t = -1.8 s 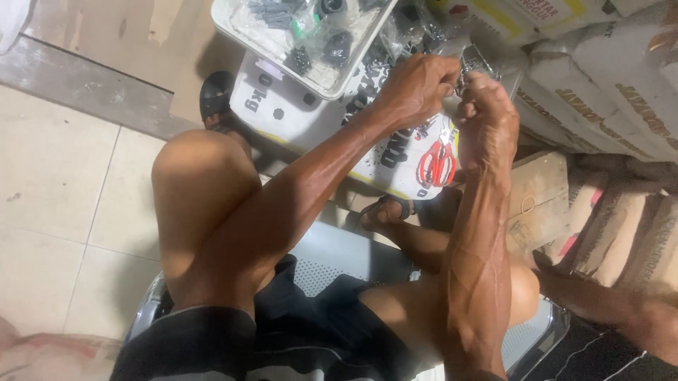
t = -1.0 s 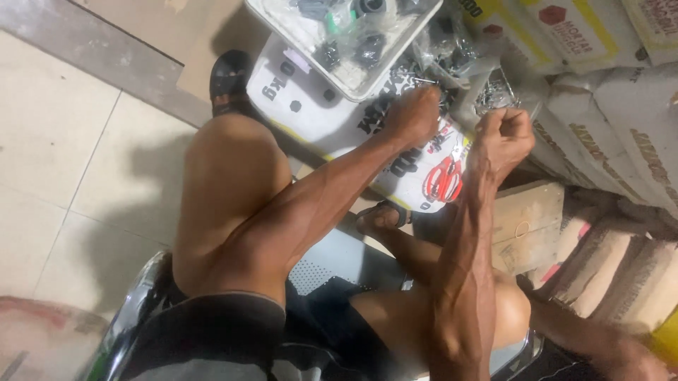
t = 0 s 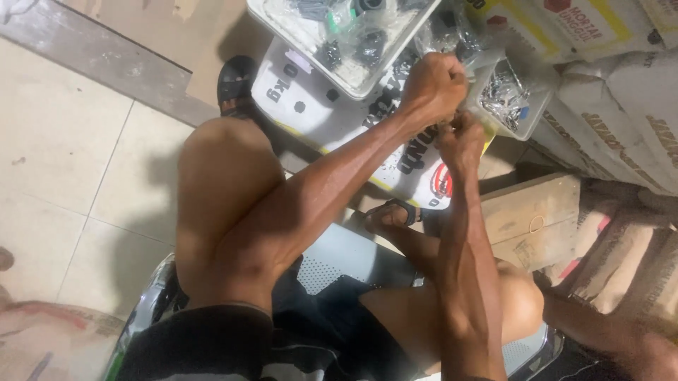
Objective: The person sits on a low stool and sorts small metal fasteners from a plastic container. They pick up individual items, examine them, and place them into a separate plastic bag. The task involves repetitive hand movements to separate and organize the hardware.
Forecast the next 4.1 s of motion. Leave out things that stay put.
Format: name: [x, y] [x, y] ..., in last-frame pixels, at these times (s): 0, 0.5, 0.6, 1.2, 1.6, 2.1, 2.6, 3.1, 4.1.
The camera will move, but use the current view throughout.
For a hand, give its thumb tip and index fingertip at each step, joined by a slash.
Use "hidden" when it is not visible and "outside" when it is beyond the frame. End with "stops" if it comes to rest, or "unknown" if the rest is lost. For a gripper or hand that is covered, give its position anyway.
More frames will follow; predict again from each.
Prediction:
small metal screw: hidden [537, 93] [537, 92] [520, 90] [514, 84] hidden hidden hidden hidden
small metal screw: hidden hidden hidden hidden hidden hidden hidden [454, 138] [497, 99]
left hand: [456, 83]/[462, 93] [512, 96]/[504, 108] [519, 100]/[507, 110] [506, 93]/[500, 109] [502, 83]/[496, 91] [429, 87]/[430, 95] [456, 76]/[461, 90] [458, 85]/[456, 99] [477, 97]/[477, 110]
right hand: [450, 129]/[442, 129] [543, 105]/[553, 90] [543, 96]/[547, 91] [514, 95]/[516, 99] [518, 95]/[520, 98] [449, 113]/[443, 109] [454, 143]/[448, 142] [444, 145]/[456, 135] [491, 112]/[509, 110]

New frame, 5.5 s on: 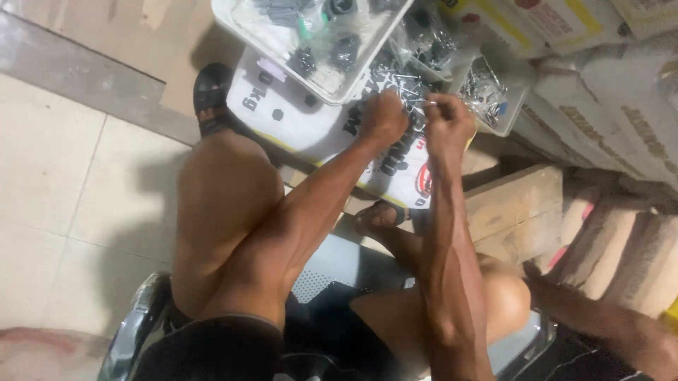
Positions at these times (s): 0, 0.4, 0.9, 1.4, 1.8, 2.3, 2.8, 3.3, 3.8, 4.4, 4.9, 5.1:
small metal screw: hidden hidden hidden [468, 123] [532, 119] [540, 108] [533, 99] [527, 99] [516, 90] hidden hidden hidden
left hand: [403, 116]/[398, 111] [419, 97]/[422, 104] [497, 89]/[498, 97] [446, 106]/[462, 107] [494, 120]/[497, 129] [508, 109]/[512, 120] [507, 105]/[503, 116] [498, 110]/[502, 119] [480, 97]/[484, 109] [465, 92]/[470, 97] [451, 83]/[457, 104] [490, 72]/[481, 91]
right hand: [431, 104]/[431, 96] [443, 121]/[437, 111] [436, 140]/[435, 141] [470, 130]/[473, 121] [542, 137]/[541, 117] [561, 115]/[558, 113] [563, 97]/[547, 103] [552, 105]/[531, 106] [556, 93]/[531, 93] [484, 116]/[490, 114] [431, 127]/[431, 131] [436, 132]/[437, 138]

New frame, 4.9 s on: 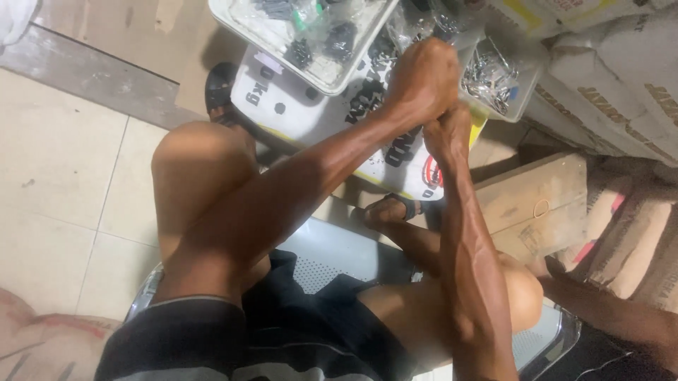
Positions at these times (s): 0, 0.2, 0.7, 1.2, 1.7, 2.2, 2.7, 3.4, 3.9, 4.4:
small metal screw: hidden hidden hidden [503, 68] [503, 62] [476, 73] hidden hidden hidden hidden
small metal screw: hidden hidden hidden hidden hidden hidden hidden [512, 133] [571, 118] [547, 114]
left hand: [444, 67]/[450, 88] [478, 50]/[468, 71] [466, 69]/[477, 85] [483, 72]/[486, 88] [482, 71]/[480, 91] [463, 83]/[466, 84] [472, 66]/[468, 78] [416, 87]/[418, 93] [427, 156]/[422, 160] [435, 147]/[429, 153]
right hand: [427, 113]/[427, 118] [434, 119]/[434, 125] [444, 108]/[442, 111] [518, 71]/[511, 58] [506, 69]/[497, 77] [483, 82]/[483, 74] [475, 81]/[482, 80] [519, 130]/[513, 135] [570, 111]/[580, 119] [546, 116]/[555, 113]

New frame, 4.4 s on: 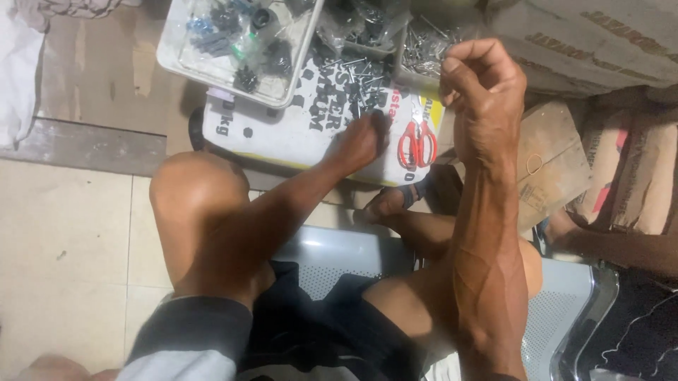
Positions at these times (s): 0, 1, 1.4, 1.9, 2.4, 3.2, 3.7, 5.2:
small metal screw: [445, 61] [397, 59] [395, 59] hidden hidden hidden hidden hidden
small metal screw: hidden hidden hidden hidden hidden [384, 81] [372, 82] [381, 64]
left hand: [390, 127]/[389, 135] [375, 45]/[375, 45] [385, 49]/[392, 54] [370, 75]/[376, 86] [366, 67]/[369, 69] [347, 109]/[355, 99] [357, 79]/[355, 87] [364, 50]/[366, 50]
right hand: [445, 64]/[453, 58] [400, 57]/[402, 58] [402, 63]/[401, 62] [387, 94]/[389, 92] [377, 100]/[378, 96] [397, 83]/[396, 82] [376, 89]/[373, 78] [389, 63]/[385, 61]

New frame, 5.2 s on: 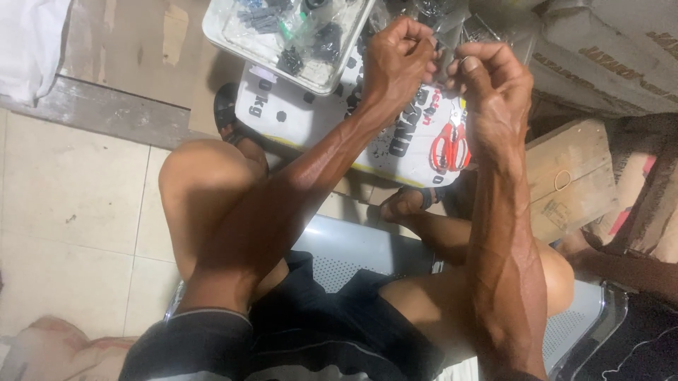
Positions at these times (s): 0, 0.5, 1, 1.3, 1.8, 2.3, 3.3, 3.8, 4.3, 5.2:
small metal screw: hidden hidden hidden hidden hidden [472, 76] [458, 51] [453, 45] hidden hidden
left hand: [431, 41]/[433, 41] [434, 49]/[443, 48] [408, 84]/[416, 94] [386, 76]/[396, 86] [377, 90]/[377, 95] [418, 66]/[421, 67] [442, 44]/[447, 43] [444, 47]/[453, 61] [438, 43]/[435, 52] [390, 79]/[391, 93]
right hand: [465, 60]/[459, 57] [460, 64]/[453, 61] [433, 98]/[430, 100] [433, 99]/[435, 86] [417, 91]/[411, 101] [479, 75]/[480, 75] [461, 53]/[473, 20] [461, 42]/[457, 46] [414, 86]/[415, 100] [505, 72]/[500, 72]

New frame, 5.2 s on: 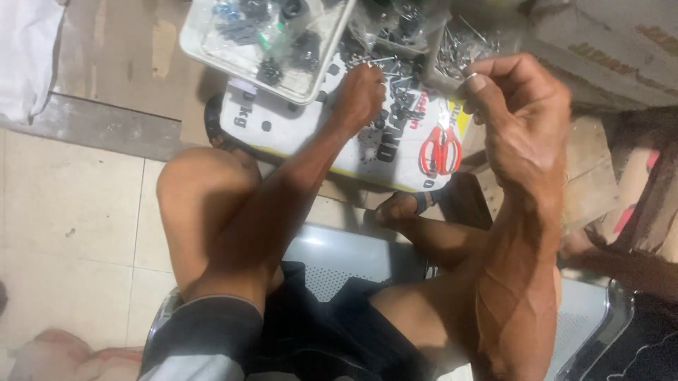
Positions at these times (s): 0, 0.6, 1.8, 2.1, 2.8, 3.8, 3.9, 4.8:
small metal screw: [469, 76] [463, 88] [408, 58] [416, 56] hidden hidden hidden hidden
small metal screw: hidden hidden hidden hidden hidden [454, 83] [472, 91] [404, 72]
left hand: [374, 84]/[375, 99] [375, 76]/[381, 84] [397, 51]/[402, 53] [408, 54]/[414, 60] [401, 59]/[401, 66] [365, 93]/[371, 98] [364, 91]/[369, 97] [388, 42]/[388, 41]
right hand: [476, 76]/[471, 77] [471, 88]/[465, 87] [424, 66]/[415, 69] [416, 55]/[429, 36] [409, 98]/[409, 107] [461, 91]/[462, 84] [474, 96]/[482, 89] [410, 70]/[410, 72]

